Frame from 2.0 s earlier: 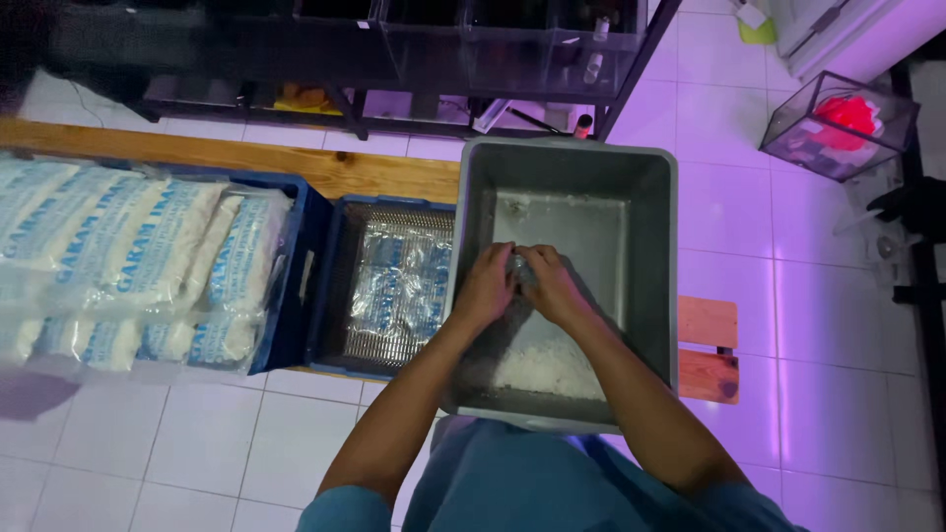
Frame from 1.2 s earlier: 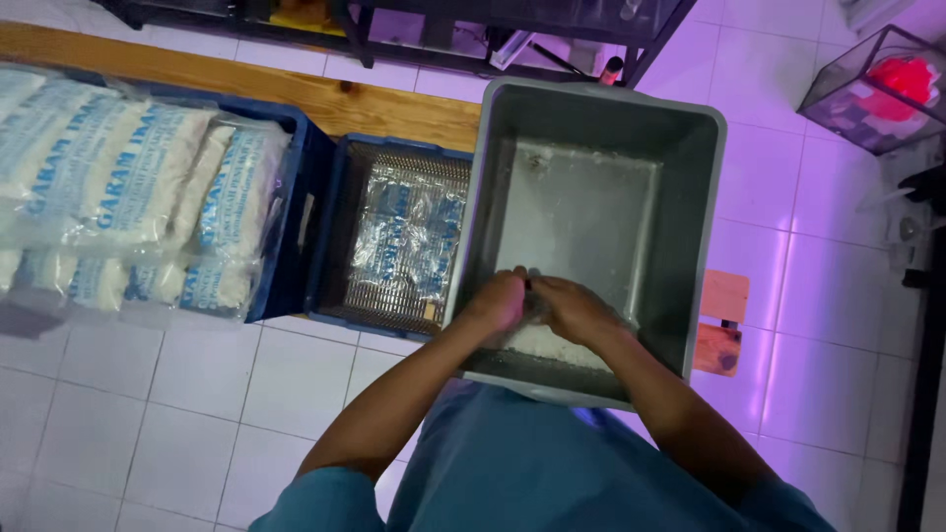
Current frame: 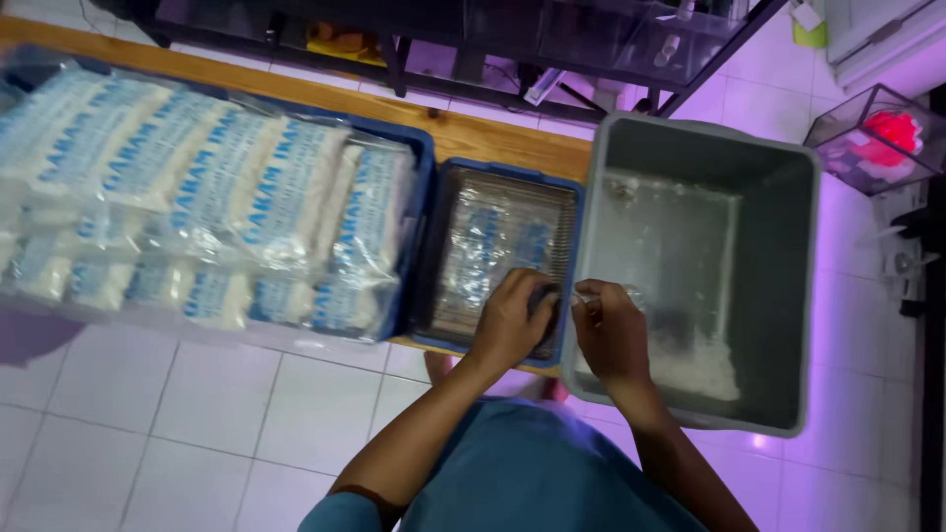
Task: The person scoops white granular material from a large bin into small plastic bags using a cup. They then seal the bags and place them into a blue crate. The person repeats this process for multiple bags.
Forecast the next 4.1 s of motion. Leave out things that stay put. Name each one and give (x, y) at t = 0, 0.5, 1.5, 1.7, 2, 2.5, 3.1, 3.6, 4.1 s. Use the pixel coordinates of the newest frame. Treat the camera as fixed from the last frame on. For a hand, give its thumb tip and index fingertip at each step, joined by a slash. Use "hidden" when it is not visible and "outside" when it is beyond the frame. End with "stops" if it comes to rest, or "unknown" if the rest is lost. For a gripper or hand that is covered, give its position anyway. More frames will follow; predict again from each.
clear plastic bag with blue print: (528, 251) (524, 260) (521, 262) (503, 278) (497, 281) (479, 267) (475, 280) (584, 267) (681, 307)
left hand: (552, 298)/(551, 282) (507, 286)/(493, 258) (509, 326)/(504, 316) (499, 294)/(494, 281) (488, 276)/(492, 278) (504, 306)/(501, 305) (507, 321)/(494, 324) (630, 352)/(677, 295) (743, 352)/(757, 295)
right hand: (578, 301)/(580, 288) (513, 301)/(516, 287) (515, 265)/(531, 250) (519, 270)/(519, 255) (502, 316)/(497, 276) (498, 322)/(509, 281) (520, 318)/(513, 306) (635, 328)/(665, 300) (764, 335)/(771, 322)

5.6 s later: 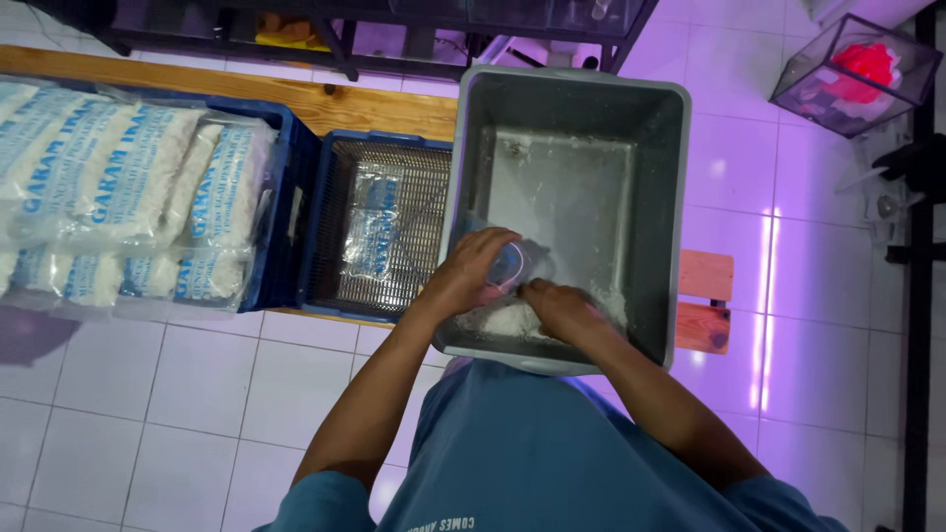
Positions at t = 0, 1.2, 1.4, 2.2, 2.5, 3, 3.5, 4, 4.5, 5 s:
clear plastic scoop cup: (529, 296) (559, 259) (589, 258) (558, 296) (550, 270) (532, 263) (524, 277) (545, 296) (519, 270) (579, 257)
left hand: (503, 293)/(520, 237) (514, 284)/(516, 226) (511, 287)/(511, 229) (509, 292)/(511, 232) (513, 292)/(512, 233) (512, 288)/(508, 228) (503, 285)/(493, 230) (509, 286)/(502, 233) (509, 296)/(509, 235) (506, 284)/(499, 233)
right hand: (548, 328)/(521, 293) (573, 281)/(563, 230) (601, 286)/(595, 238) (572, 320)/(558, 271) (563, 295)/(547, 248) (553, 281)/(534, 245) (530, 295)/(522, 281) (558, 320)/(551, 270) (535, 304)/(511, 267) (586, 288)/(583, 233)

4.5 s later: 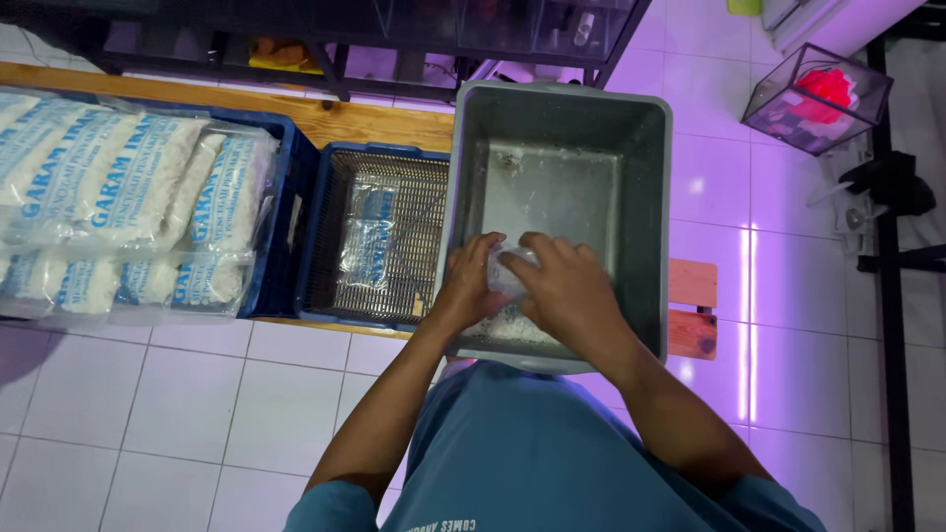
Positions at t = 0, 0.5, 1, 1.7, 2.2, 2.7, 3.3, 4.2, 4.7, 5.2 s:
clear plastic scoop cup: (514, 269) (570, 256) (499, 319) (569, 275) (524, 271) (566, 245) (566, 254) (567, 270) (508, 259) (576, 252)
clear plastic bag with blue print: (498, 270) (496, 262) (487, 268) (508, 268) (510, 274) (498, 248) (489, 250) (501, 264) (498, 266) (490, 255)
left hand: (504, 297)/(503, 237) (501, 284)/(494, 234) (496, 288)/(486, 239) (511, 296)/(509, 237) (517, 300)/(517, 239) (506, 268)/(497, 219) (496, 270)/(485, 222) (513, 294)/(500, 229) (514, 297)/(507, 225) (497, 281)/(489, 234)
right hand: (531, 300)/(507, 263) (579, 284)/(575, 230) (508, 337)/(502, 300) (582, 310)/(575, 246) (545, 293)/(519, 266) (573, 271)/(575, 226) (485, 297)/(487, 310) (584, 303)/(580, 244) (537, 282)/(504, 252) (591, 287)/(590, 232)

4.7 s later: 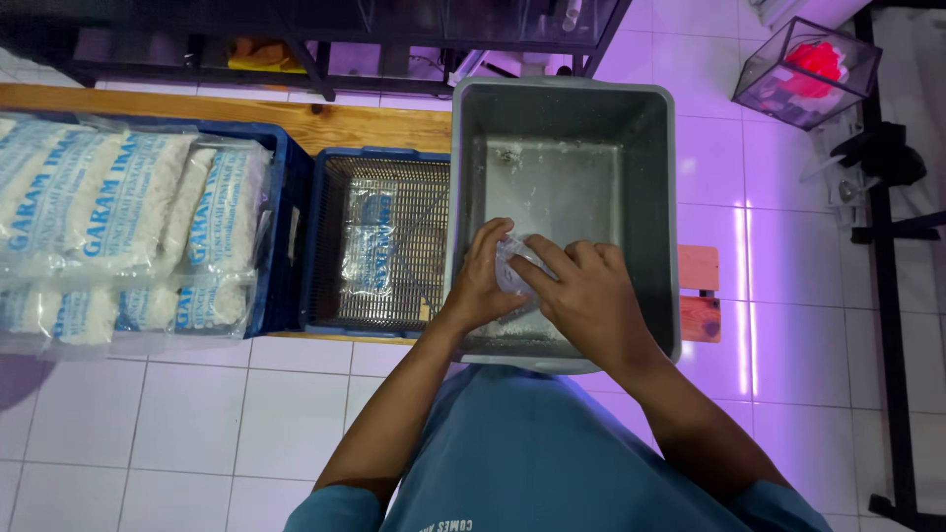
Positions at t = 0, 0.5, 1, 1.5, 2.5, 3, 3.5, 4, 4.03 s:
clear plastic scoop cup: (519, 263) (585, 251) hidden hidden (573, 249) (524, 260) (573, 244) (560, 287) (560, 292)
clear plastic bag with blue print: (506, 267) (496, 256) (496, 245) (489, 253) (505, 261) (502, 264) (510, 271) (539, 286) (539, 288)
left hand: (524, 298)/(513, 226) (505, 283)/(494, 235) (514, 266)/(491, 219) (499, 272)/(481, 229) (513, 288)/(501, 240) (517, 286)/(506, 234) (519, 293)/(505, 250) (550, 306)/(536, 263) (550, 307)/(536, 264)
right hand: (549, 285)/(515, 257) (602, 285)/(599, 229) (502, 301)/(487, 288) (503, 324)/(480, 296) (601, 285)/(596, 218) (549, 284)/(506, 260) (597, 265)/(582, 216) (579, 300)/(563, 278) (580, 307)/(561, 285)

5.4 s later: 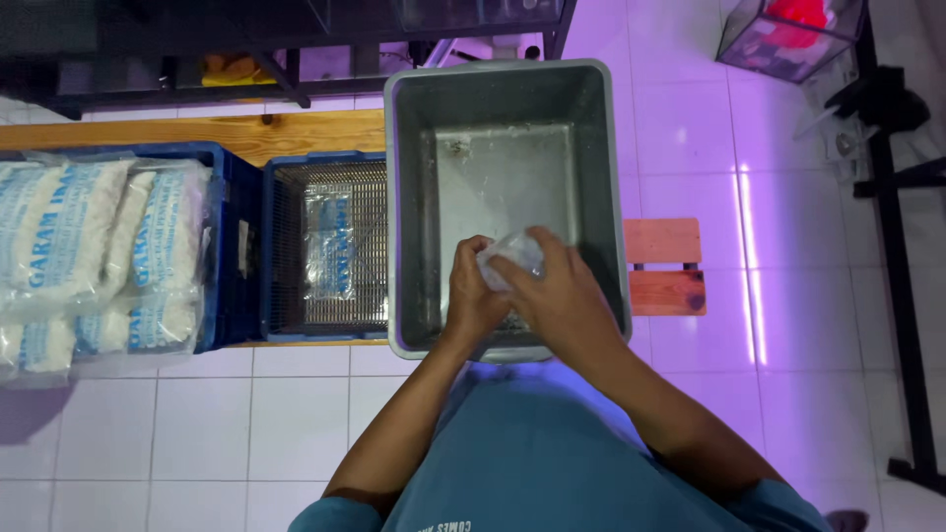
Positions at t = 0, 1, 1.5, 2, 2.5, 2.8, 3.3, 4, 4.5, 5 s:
clear plastic scoop cup: (514, 257) (556, 289) (560, 280) (569, 246) (544, 259) (565, 224) (553, 297) (575, 229) (538, 251) (550, 225)
clear plastic bag with blue print: (492, 270) (527, 283) (515, 277) (531, 268) (518, 272) (525, 278) (524, 279) (520, 267) (516, 266) (491, 271)
left hand: (520, 287)/(489, 243) (536, 306)/(523, 261) (528, 296)/(508, 254) (547, 284)/(523, 238) (543, 286)/(512, 243) (536, 301)/(518, 252) (533, 302)/(520, 252) (532, 286)/(505, 240) (539, 278)/(507, 239) (503, 286)/(478, 246)
right hand: (509, 290)/(492, 259) (546, 271)/(541, 262) (574, 282)/(548, 256) (575, 268)/(564, 212) (566, 283)/(534, 274) (576, 243)/(554, 223) (561, 288)/(540, 290) (588, 232)/(569, 193) (551, 279)/(523, 262) (568, 241)/(536, 206)

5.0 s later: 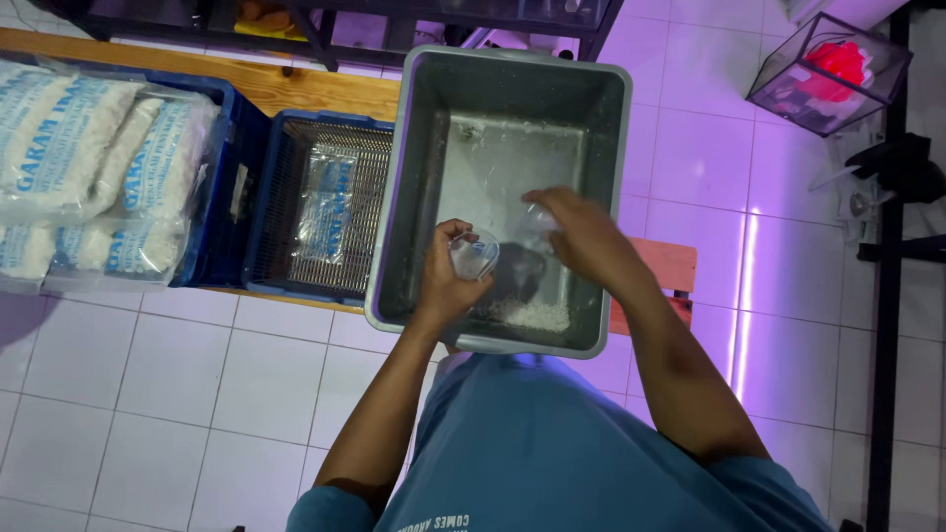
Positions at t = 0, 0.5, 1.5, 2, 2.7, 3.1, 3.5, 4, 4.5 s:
clear plastic scoop cup: (538, 220) (492, 294) (536, 230) (494, 248) (539, 264) (538, 295) (543, 293) (532, 240) (500, 259)
clear plastic bag with blue print: (473, 257) (450, 259) (480, 262) (475, 262) (471, 261) (468, 260) (475, 264) (491, 265) (482, 267)
left hand: (482, 275)/(464, 231) (464, 279)/(440, 234) (496, 276)/(473, 230) (495, 284)/(472, 229) (486, 280)/(463, 231) (483, 279)/(463, 233) (487, 282)/(467, 234) (504, 285)/(488, 229) (506, 291)/(479, 231)
right hand: (553, 240)/(527, 199) (512, 292)/(481, 278) (550, 233)/(534, 192) (522, 263)/(490, 251) (560, 271)/(537, 253) (557, 292)/(531, 279) (560, 275)/(528, 269) (546, 241)/(542, 195) (527, 283)/(495, 260)

